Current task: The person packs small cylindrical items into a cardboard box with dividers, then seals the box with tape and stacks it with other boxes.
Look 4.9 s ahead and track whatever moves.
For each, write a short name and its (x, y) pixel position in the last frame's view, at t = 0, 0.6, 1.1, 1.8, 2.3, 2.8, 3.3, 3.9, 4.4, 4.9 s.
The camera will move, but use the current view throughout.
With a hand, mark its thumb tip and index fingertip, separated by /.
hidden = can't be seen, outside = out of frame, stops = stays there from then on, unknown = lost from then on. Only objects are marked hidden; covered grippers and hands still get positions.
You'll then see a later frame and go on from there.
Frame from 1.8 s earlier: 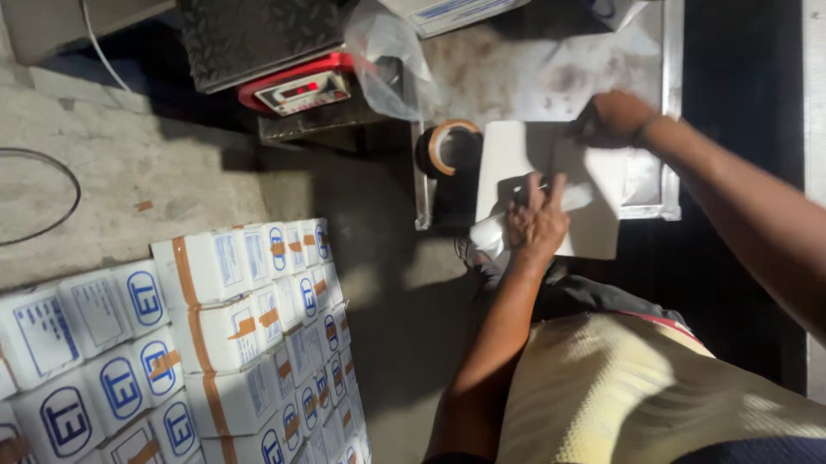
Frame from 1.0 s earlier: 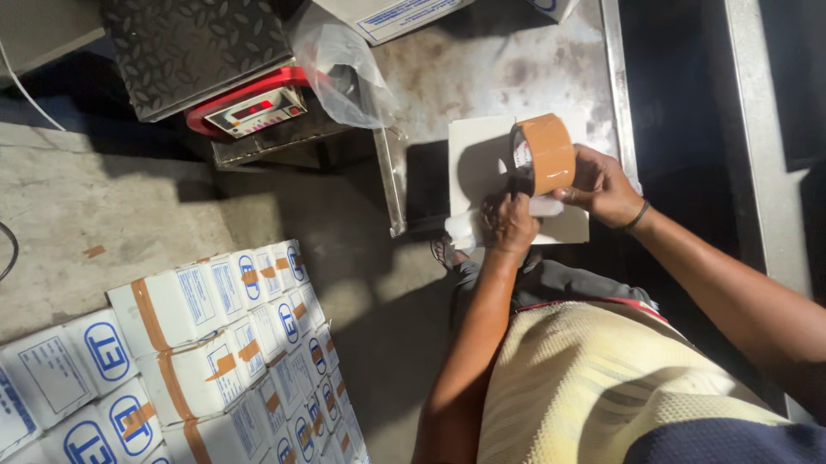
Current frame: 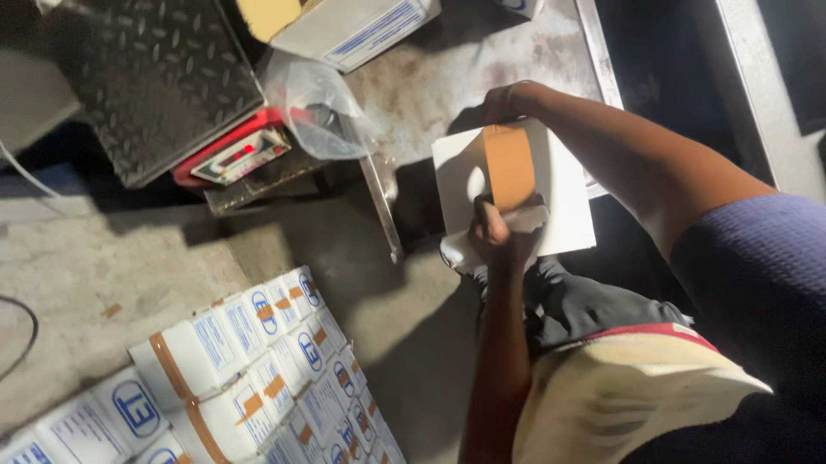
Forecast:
white cardboard box: (511, 193) (502, 188) (512, 189) (512, 189) (512, 189) (536, 202) (422, 191) (217, 76) (179, 86) (285, 98)
roll of brown packing tape: (507, 168) (449, 271) (491, 263) (523, 260) (402, 203) (390, 190) stops
white-handled knife: (497, 235) (431, 290) (440, 294) (453, 300) (442, 278) (486, 313) (358, 298) (235, 230) (94, 128) (233, 149)
left hand: (525, 213)/(513, 206) (472, 255)/(462, 249) (501, 243)/(490, 241) (470, 292)/(462, 288) (463, 265)/(463, 260) (499, 286)/(491, 283) (351, 268)/(341, 260) (232, 197)/(222, 205) (94, 108)/(99, 109) (254, 137)/(250, 136)
right hand: (488, 124)/(495, 120) (419, 156)/(439, 143) (438, 209)/(437, 186) (502, 237)/(505, 230) (397, 246)/(395, 220) (587, 110)/(559, 123) (526, 88)/(507, 99) (272, 28)/(290, 32) outside (265, 53)/(261, 60)

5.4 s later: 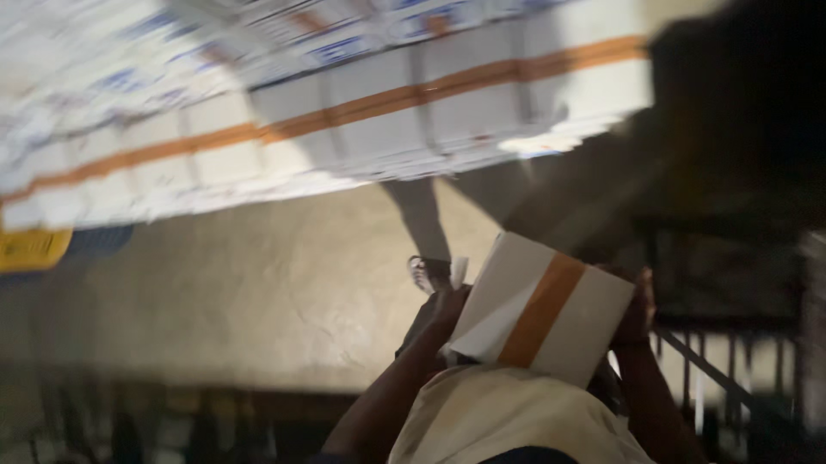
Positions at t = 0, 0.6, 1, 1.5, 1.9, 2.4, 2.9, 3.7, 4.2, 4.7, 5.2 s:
white cardboard box: (542, 309) (353, 291) (247, 286) (143, 315) (72, 198) (74, 179) (67, 187) hidden hidden hidden hidden
white-handled knife: (458, 277) (306, 347) (231, 350) (156, 383) (101, 256) (75, 226) (120, 320) (331, 245) (487, 351) (591, 402) (681, 425)
left hand: (480, 303)/(478, 301) (316, 337)/(330, 338) (233, 338)/(243, 326) (152, 370)/(174, 357) (90, 236)/(106, 234) (68, 225)/(82, 219) (127, 318)/(133, 324) (327, 260)/(331, 247) (487, 371)/(487, 357) (591, 417)/(598, 397) (680, 436)/(700, 425)
right hand: (633, 271)/(605, 262) (300, 225)/(300, 240) (162, 239)/(169, 254) (30, 288)/(50, 297) outside (35, 202)/(44, 190) (183, 259)/(190, 251) (277, 444)/(273, 442) outside outside outside

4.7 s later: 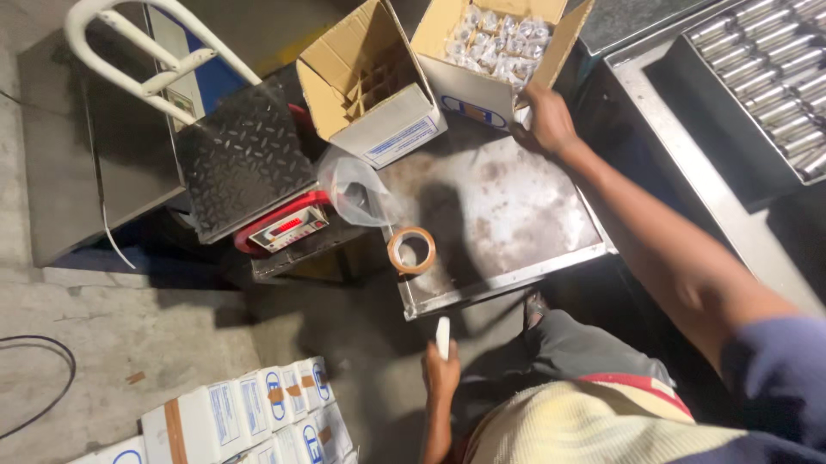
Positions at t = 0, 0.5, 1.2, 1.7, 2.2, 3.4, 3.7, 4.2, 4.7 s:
white cardboard box: (497, 62) (498, 63) (531, 224) (530, 247) (524, 245) (529, 247) (531, 248) (530, 243) (527, 253)
roll of brown packing tape: (412, 251) (412, 251) (412, 251) (412, 251) (412, 251) (412, 251) (412, 251) (410, 250) (528, 217)
white-handled knife: (443, 340) (423, 279) (464, 305) (481, 341) (503, 305) (499, 257) (493, 253) (536, 266) (524, 288)
left hand: (454, 338)/(440, 334) (430, 278)/(419, 265) (477, 304)/(464, 274) (476, 355)/(468, 312) (512, 302)/(496, 257) (507, 248)/(502, 210) (508, 246)/(497, 221) (534, 272)/(531, 252) (539, 275)/(523, 250)
right hand: (506, 119)/(513, 91) (509, 122)/(501, 118) (585, 316)/(566, 296) (592, 339)/(578, 281) unknown

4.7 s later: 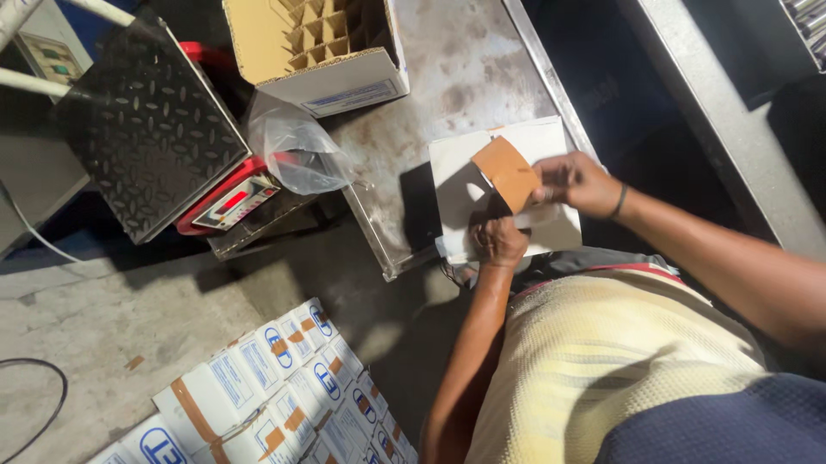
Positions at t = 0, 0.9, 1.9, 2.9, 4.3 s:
white cardboard box: (506, 191) (506, 191) hidden (496, 178) (545, 209)
roll of brown packing tape: (506, 174) (502, 172) (512, 275) (527, 279) (385, 221)
white-handled knife: (506, 228) (499, 231) (495, 275) (491, 278) (489, 307)
left hand: (521, 212)/(501, 187) (533, 215)/(497, 206) (545, 292)/(521, 292) (511, 266)/(506, 265) (482, 271)/(497, 272)
right hand: (531, 187)/(520, 175) (473, 134)/(470, 126) unknown

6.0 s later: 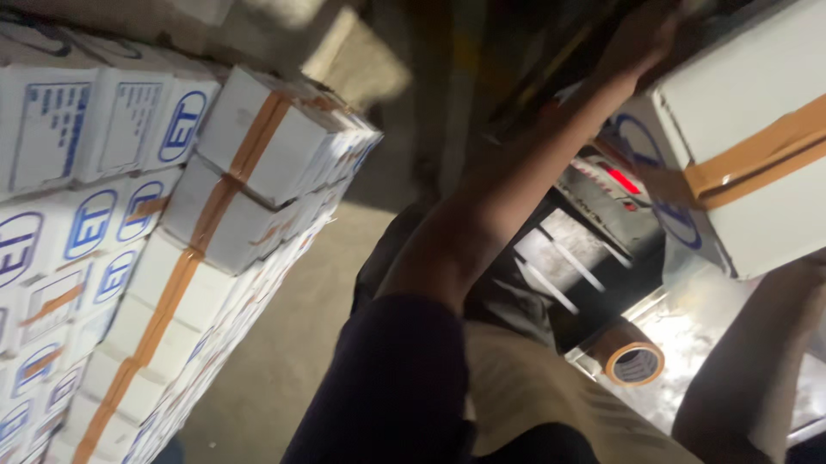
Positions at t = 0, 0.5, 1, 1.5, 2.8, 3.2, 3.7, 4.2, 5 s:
white cardboard box: (736, 155) (568, 241) (285, 145) (265, 132) stops
white cardboard box: hidden hidden hidden hidden outside outside (720, 421) (709, 395) (709, 395)
white-handled knife: hidden (478, 199) (216, 169) (238, 293) (625, 371) (584, 380) (568, 407) (582, 433) (576, 411)
left hand: (680, 17)/outside (498, 206)/(494, 184) (237, 186)/(242, 191) (250, 298)/(252, 301) (629, 385)/(635, 370) (590, 395)/(590, 373) (579, 426)/(578, 397) (596, 446)/(599, 420) (589, 426)/(581, 399)
right hand: outside (721, 264)/(725, 242) (375, 148)/(407, 135) (323, 224)/(322, 218) (805, 446)/outside (763, 401)/(758, 397) outside/(637, 457) (703, 429)/(700, 424) (692, 398)/(695, 396)

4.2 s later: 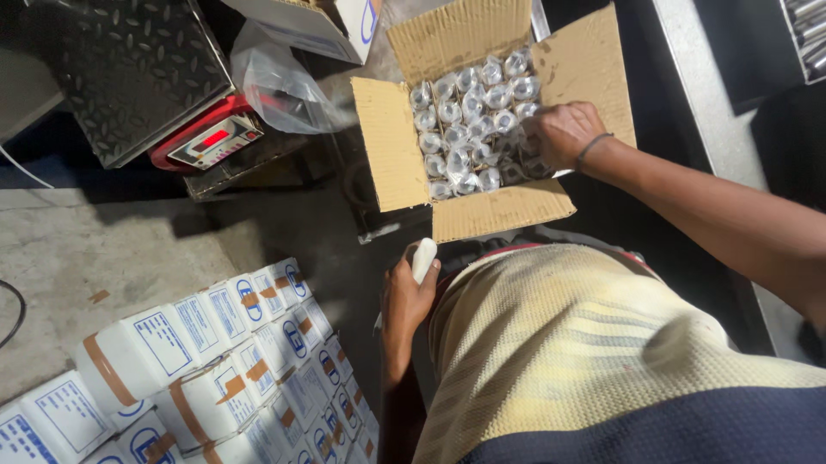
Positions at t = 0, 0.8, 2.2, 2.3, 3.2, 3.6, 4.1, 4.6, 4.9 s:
white cardboard box: (480, 126) (480, 126) (480, 126) (480, 126) (473, 130) (473, 133) (483, 149) (505, 152) (509, 139)
white-handled knife: (419, 266) (428, 255) (430, 284) (430, 285) (428, 188) (423, 150) (441, 150) (483, 181) (492, 168)
left hand: (437, 259)/(425, 242) (443, 252)/(429, 243) (445, 282)/(429, 265) (445, 283)/(428, 266) (432, 198)/(435, 170) (439, 130)/(433, 86) (460, 132)/(444, 106) (505, 168)/(501, 141) (498, 169)/(495, 150)
right hand: (537, 138)/(534, 138) (511, 134)/(520, 128) (447, 166)/(461, 151) (445, 165)/(461, 143) (495, 170)/(485, 126) (489, 177)/(485, 129) (507, 71)/(512, 70) (483, 75)/(509, 68) (397, 205)/(398, 191)

